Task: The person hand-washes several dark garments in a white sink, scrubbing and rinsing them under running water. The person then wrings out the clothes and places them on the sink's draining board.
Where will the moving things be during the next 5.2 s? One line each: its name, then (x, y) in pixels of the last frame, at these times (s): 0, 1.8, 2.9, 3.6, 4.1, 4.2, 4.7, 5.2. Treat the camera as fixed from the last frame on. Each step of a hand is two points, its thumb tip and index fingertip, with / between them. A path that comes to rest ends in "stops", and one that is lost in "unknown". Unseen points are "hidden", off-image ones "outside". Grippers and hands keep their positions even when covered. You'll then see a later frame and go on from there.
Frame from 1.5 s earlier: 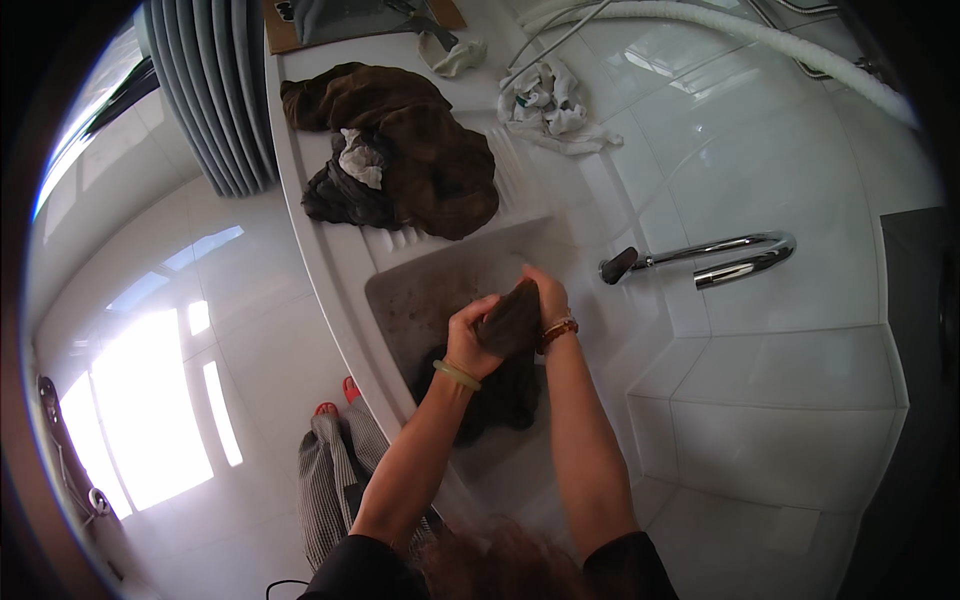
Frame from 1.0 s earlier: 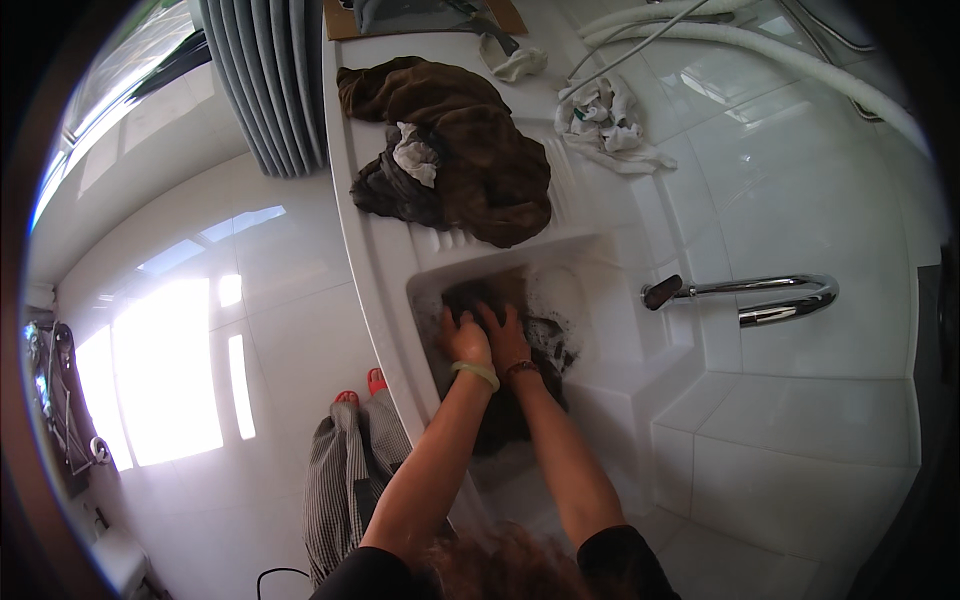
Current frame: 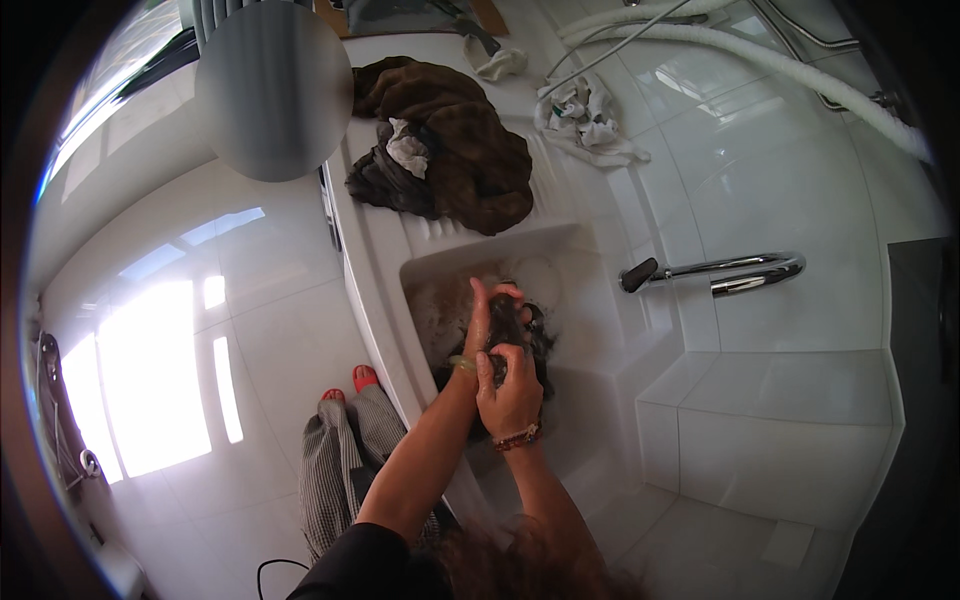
dark brown garment with white trim: (510, 342) (506, 392) (530, 371) (579, 384) (551, 353) (524, 351) (512, 344) (518, 357)
left hand: (474, 280)/(512, 296) (517, 342)/(514, 332) (539, 372)/(547, 357) (571, 403)/(588, 379) (501, 326)/(539, 324) (486, 299)/(520, 292) (505, 316)/(502, 272) (508, 322)/(526, 307)
right hand: (481, 354)/(496, 350) (539, 351)/(534, 330) (555, 354)/(571, 313) (679, 382)/(675, 352) (665, 351)/(675, 298) (592, 363)/(603, 303) (470, 377)/(488, 341) (570, 283)/(554, 296)

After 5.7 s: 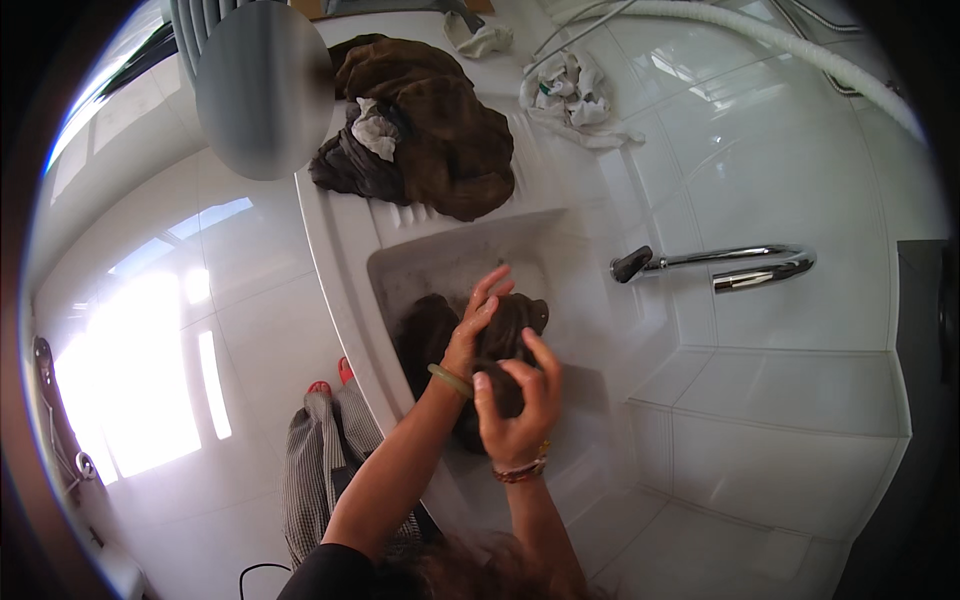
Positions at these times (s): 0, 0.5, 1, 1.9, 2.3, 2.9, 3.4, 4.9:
dark brown garment with white trim: (495, 352) (462, 352) (507, 341) (477, 337) (451, 337) (473, 344) (469, 356) (490, 366)
left hand: (482, 290)/(506, 277) (473, 308)/(490, 311) (452, 302)/(492, 300) (440, 277)/(442, 269) (445, 305)/(433, 272) (413, 288)/(469, 263) (418, 304)/(472, 300) (440, 318)/(468, 321)
right hand: (492, 367)/(505, 354) (480, 325)/(484, 326) (512, 336)/(530, 320) (519, 275)/(517, 267) (462, 298)/(479, 288) (473, 393)/(455, 379) (413, 373)/(450, 367) (543, 281)/(527, 303)

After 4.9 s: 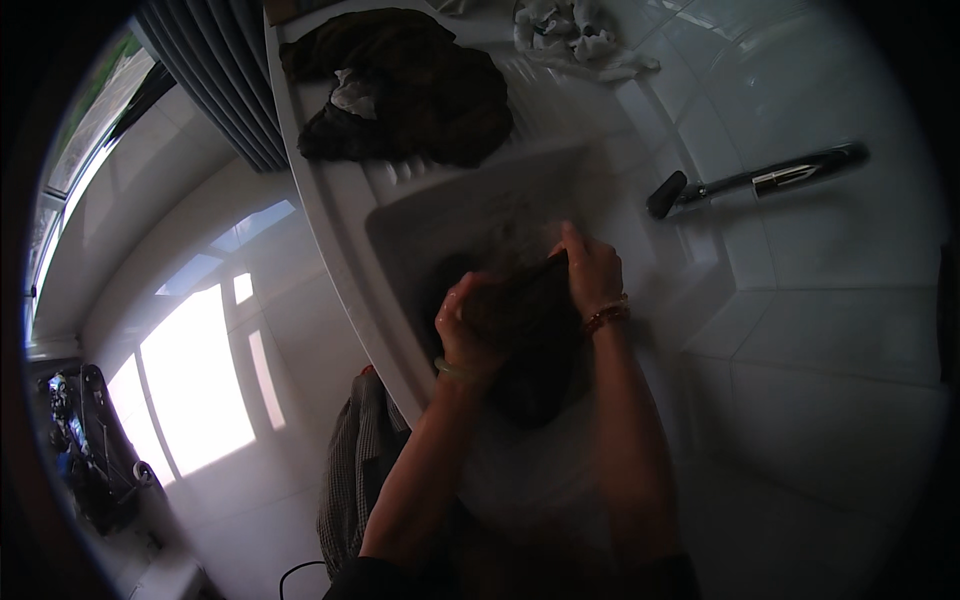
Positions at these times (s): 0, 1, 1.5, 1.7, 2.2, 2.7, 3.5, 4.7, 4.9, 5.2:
dark brown garment with white trim: (522, 322) (626, 326) (540, 312) (516, 310) (508, 307) (504, 294) (506, 287) (513, 300) stops
left hand: (460, 273)/(491, 274) (539, 290)/(574, 340) (492, 255)/(462, 228) (486, 263)/(454, 243) (464, 239)/(484, 232) (459, 239)/(488, 226) (467, 232)/(499, 220) (463, 239)/(442, 239) (470, 233)/(453, 240) (462, 233)/(470, 237)
right hand: (573, 223)/(561, 252) (723, 312)/(685, 272) (578, 298)/(597, 270) (546, 299)/(564, 257) (552, 294)/(532, 272) (452, 339)/(482, 305) (515, 295)/(514, 286) (527, 288)/(528, 252) (525, 285)/(522, 258) (531, 275)/(536, 261)

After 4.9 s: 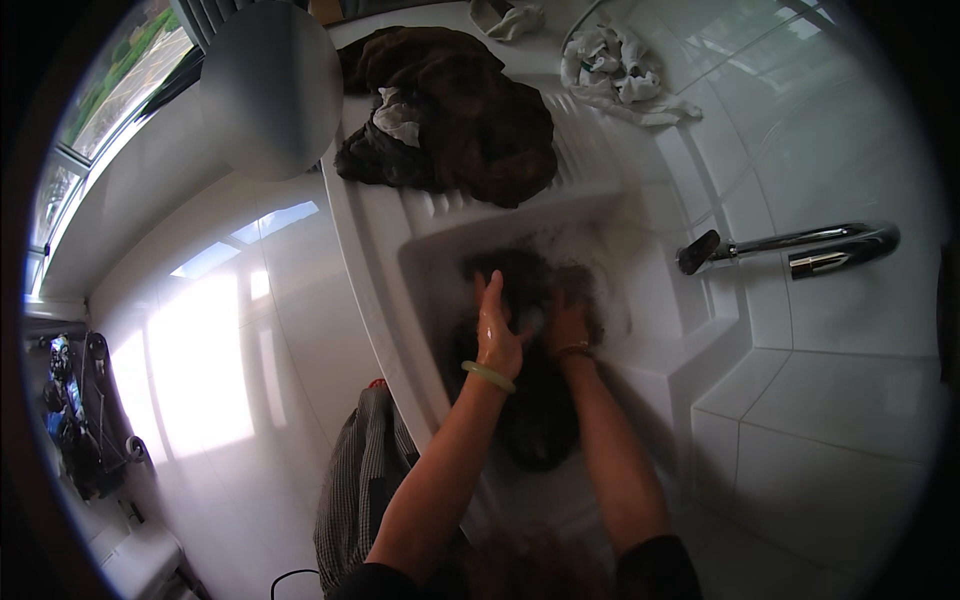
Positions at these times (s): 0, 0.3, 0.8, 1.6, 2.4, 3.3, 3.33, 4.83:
dark brown garment with white trim: (533, 345) (532, 346) (534, 349) (545, 350) (544, 331) (618, 367) (616, 367) (577, 342)
left hand: (499, 272)/(479, 274) (490, 271)/(496, 273) (520, 277)/(538, 262) (501, 280)/(514, 266) (492, 270)/(496, 271) (569, 299)/(561, 333) (567, 300)/(558, 333) (542, 352)/(532, 320)
right hand: (544, 323)/(544, 296) (553, 316)/(559, 303) (470, 395)/(486, 375) (610, 287)/(596, 297) (510, 337)/(517, 316) (772, 414)/(777, 346) (766, 408)/(770, 342) (693, 357)/(703, 341)

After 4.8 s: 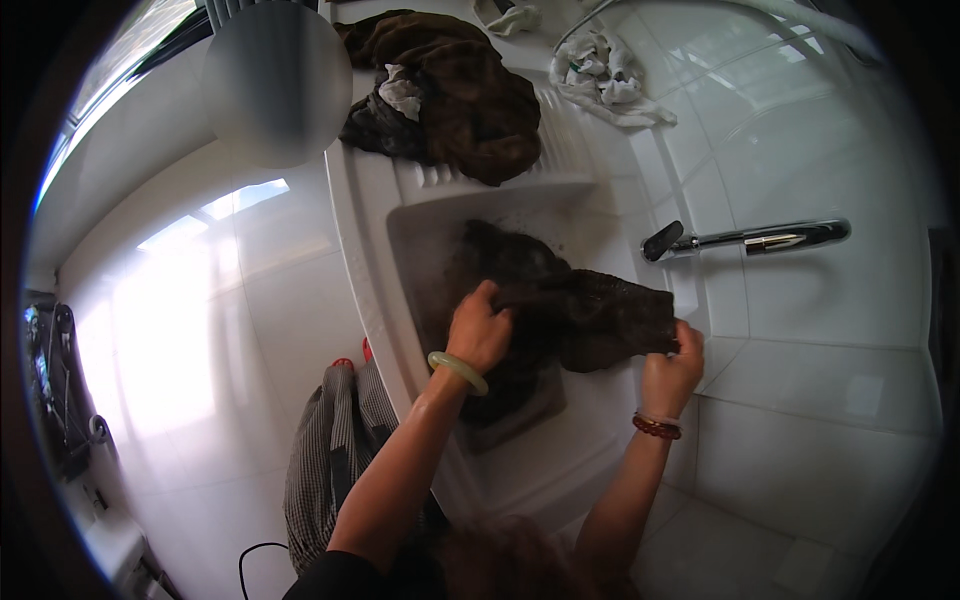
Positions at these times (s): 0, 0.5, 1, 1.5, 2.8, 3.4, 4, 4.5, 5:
dark brown garment with white trim: (547, 315) (531, 302) (639, 329) (564, 308) (533, 298) (528, 289) (523, 285) (542, 288) (510, 271)
left hand: (513, 324)/(504, 294) (612, 333)/(585, 285) (783, 404)/(782, 296) (485, 284)/(477, 294) (463, 253)/(551, 228) (492, 222)/(546, 225) (516, 254)/(546, 265) (538, 259)/(584, 259) (568, 336)/(576, 305)
right hand: (656, 333)/(665, 319) (638, 348)/(661, 299) (527, 322)/(533, 304) (634, 289)/(670, 270) (611, 354)/(596, 320) (567, 351)/(565, 317) (505, 394)/(487, 388) (556, 352)/(592, 375) (624, 362)/(609, 359)

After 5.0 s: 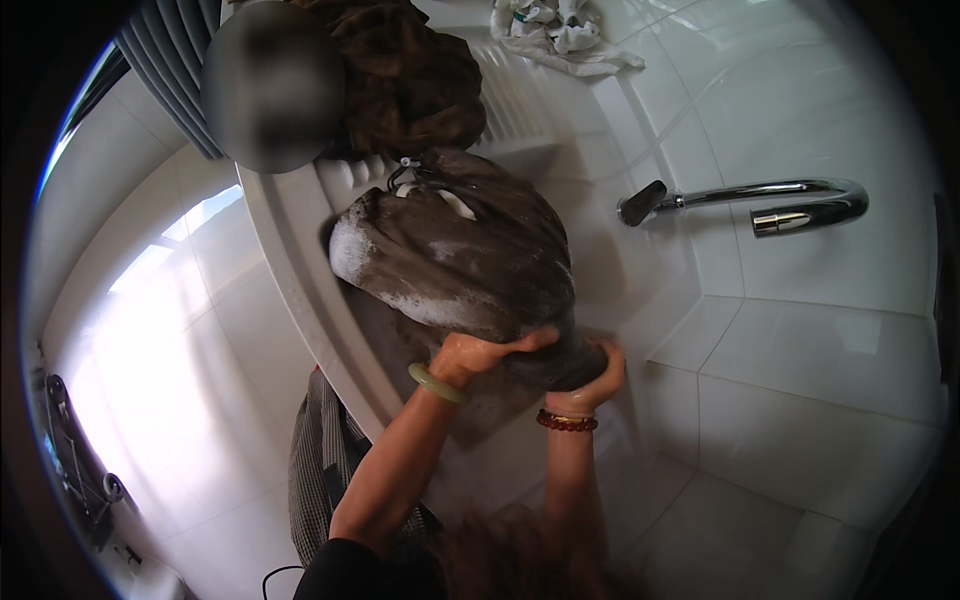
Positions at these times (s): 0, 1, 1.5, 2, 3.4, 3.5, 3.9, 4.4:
dark brown garment with white trim: (473, 262) (507, 304) (550, 317) (518, 403) (510, 423) (489, 422) (439, 399) (439, 380)
left hand: (546, 337)/(552, 294) (536, 387)/(552, 300) (552, 246)/(601, 225) (487, 344)/(556, 321) (568, 312)/(509, 241) (549, 315)/(517, 245) (511, 350)/(515, 332) (515, 393)/(523, 377)
right hand: (612, 344)/(595, 342) (517, 353)/(494, 338) (586, 357)/(576, 334) (531, 408)/(539, 380) (524, 274)/(515, 256) (545, 277)/(517, 259) (582, 289)/(510, 258) (517, 332)/(511, 300)

